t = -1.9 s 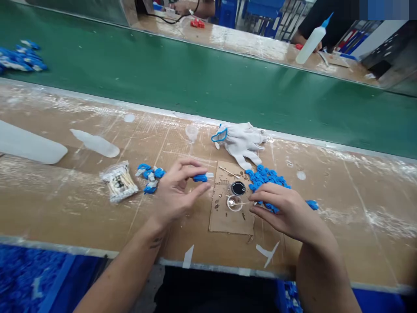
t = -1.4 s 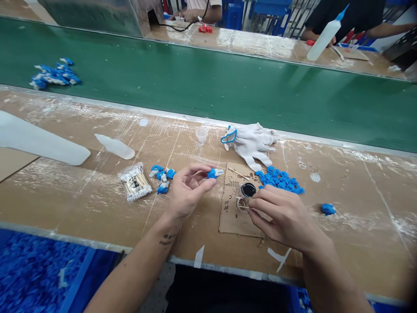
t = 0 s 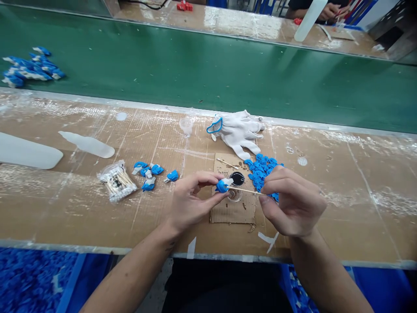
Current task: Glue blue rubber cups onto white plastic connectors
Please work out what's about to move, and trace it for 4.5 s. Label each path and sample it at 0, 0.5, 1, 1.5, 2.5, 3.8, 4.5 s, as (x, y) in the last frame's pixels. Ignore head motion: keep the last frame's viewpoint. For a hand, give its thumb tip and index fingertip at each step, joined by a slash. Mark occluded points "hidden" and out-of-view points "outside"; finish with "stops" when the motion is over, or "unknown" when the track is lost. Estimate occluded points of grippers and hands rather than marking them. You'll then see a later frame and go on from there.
cotton swab applicator: (246, 191) (245, 192) (237, 197) stops
blue and white connector: (223, 185) (223, 185) (211, 172) (208, 171) (234, 196) (318, 174) (324, 195)
blue and white connector: (172, 177) (172, 177) (172, 177) (172, 177) (172, 177) (171, 175) (193, 162)
left hand: (228, 195)/(220, 185) (228, 196)/(219, 186) (215, 183)/(202, 171) (211, 179)/(197, 166) (238, 209)/(242, 197) (175, 174)/(169, 168) (200, 164)/(200, 154)
right hand: (260, 194)/(261, 199) (265, 194)/(267, 199) (279, 185)/(273, 182) (259, 175)/(252, 174) (235, 200)/(244, 194) (309, 178)/(312, 171) (243, 201)/(239, 203)

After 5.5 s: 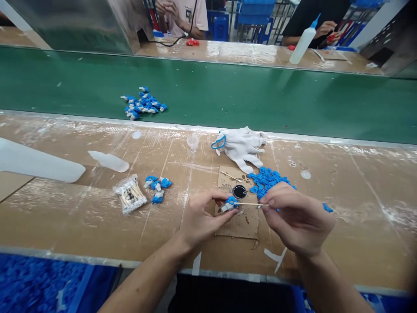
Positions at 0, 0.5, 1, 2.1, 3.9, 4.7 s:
cotton swab applicator: (251, 204) (248, 203) (251, 209) (242, 210) (242, 210) hidden
pile of blue and white connectors: (143, 104) (143, 104) (143, 104) (143, 104) (143, 104) (202, 105)
left hand: (238, 211)/(231, 200) (237, 211)/(231, 200) (232, 207)/(227, 197) (234, 211)/(229, 196) (178, 102)/(172, 92) (206, 107)/(206, 94)
right hand: (264, 206)/(267, 207) (255, 206)/(254, 209) (258, 210)/(256, 215) (256, 205)/(255, 203) (310, 194)/(305, 184) (207, 110)/(205, 101)

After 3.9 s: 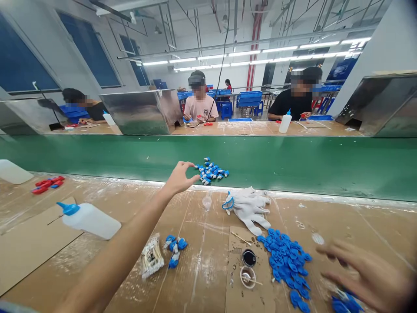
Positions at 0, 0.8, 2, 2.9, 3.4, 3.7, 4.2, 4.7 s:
pile of blue and white connectors: (212, 172) (214, 171) (221, 166) (228, 170) (212, 178) (215, 178) (211, 180) (208, 182)
left hand: (199, 175)/(195, 167) (217, 169)/(217, 159) (220, 171)/(221, 164) (234, 165)/(234, 161) (211, 172)/(211, 170) (222, 172)/(223, 168) (221, 180)/(222, 179) (212, 173)/(211, 169)
right hand: (321, 264)/(313, 251) (218, 172)/(217, 164) (220, 175)/(220, 162) (227, 159)/(227, 156) (213, 170)/(213, 167) (218, 158)/(218, 155) (224, 175)/(224, 173) (219, 178)/(221, 175)

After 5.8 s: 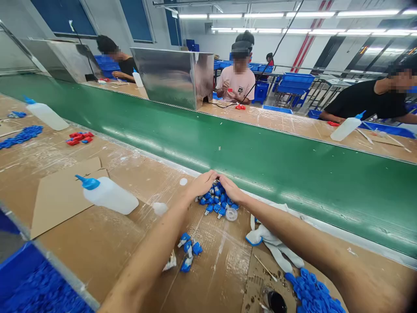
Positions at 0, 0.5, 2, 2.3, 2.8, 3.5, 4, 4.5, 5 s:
blue and white connector: hidden hidden hidden hidden (230, 223) (248, 267) (267, 312) outside (264, 308)
pile of blue and white connectors: (216, 199) (205, 222) (208, 257) (208, 261) stops
white work glove: (274, 243) (274, 243) (279, 224) (277, 232) stops
small clear plastic cup: (231, 214) (230, 219) (170, 180) stops
left hand: (219, 176)/(219, 177) (223, 195)/(224, 189) (213, 235)/(213, 225) (227, 234)/(237, 233) (229, 227)/(234, 223) (259, 281)/(254, 260) outside/(271, 301) outside outside/(267, 303)
right hand: (213, 181)/(211, 177) (236, 228)/(225, 219) (244, 233)/(236, 212) outside outside outside outside outside outside

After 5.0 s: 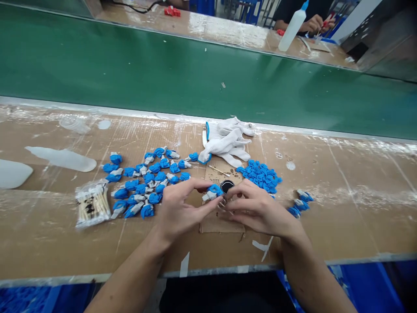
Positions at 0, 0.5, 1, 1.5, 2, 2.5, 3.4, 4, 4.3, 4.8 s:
cotton swab applicator: (225, 208) (229, 208) (229, 208) (229, 208) (229, 208) (229, 208) (226, 205) (225, 204) (224, 205) (229, 199)
blue and white connector: (212, 192) (212, 188) (213, 189) (221, 194) (225, 208) (316, 170) hidden hidden hidden hidden
blue rubber cup: hidden hidden hidden (227, 202) (228, 211) (320, 171) hidden hidden hidden hidden
left hand: (218, 195)/(214, 187) (220, 194)/(215, 182) (221, 194)/(216, 183) (226, 200)/(228, 189) (232, 220)/(233, 211) (183, 174)/(181, 156) (185, 181)/(190, 178) (184, 176)/(195, 180) (186, 174)/(197, 175) (166, 158)/(179, 162)
right hand: (238, 217)/(232, 211) (249, 187)/(245, 188) (247, 197)/(244, 197) (229, 204)/(230, 204) (227, 222)/(225, 190) (300, 177)/(294, 167) (233, 206)/(229, 214) (226, 202)/(224, 209) (228, 200)/(228, 206) (239, 192)/(244, 195)

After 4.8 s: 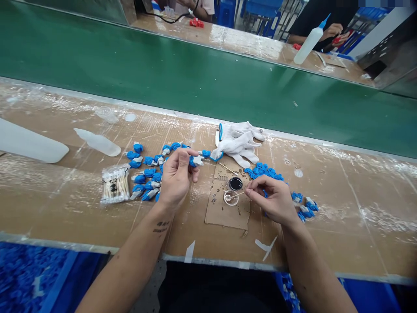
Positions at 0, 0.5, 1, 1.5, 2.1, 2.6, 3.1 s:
cotton swab applicator: (237, 195) (245, 193) (241, 186) (245, 196) (236, 201) stops
blue and white connector: (195, 161) (217, 174) (226, 187) (218, 179) (206, 171) (208, 170) (212, 172)
left hand: (188, 149)/(196, 155) (227, 181)/(219, 168) (237, 193)/(225, 187) (225, 183)/(215, 178) (215, 174)/(203, 169) (215, 174)/(205, 169) (221, 177)/(212, 167)
right hand: (247, 189)/(251, 193) (258, 187)/(267, 190) (251, 184)/(260, 188) (249, 198)/(253, 203) (256, 179)/(249, 178) (267, 198)/(263, 199) (240, 213)/(237, 206)

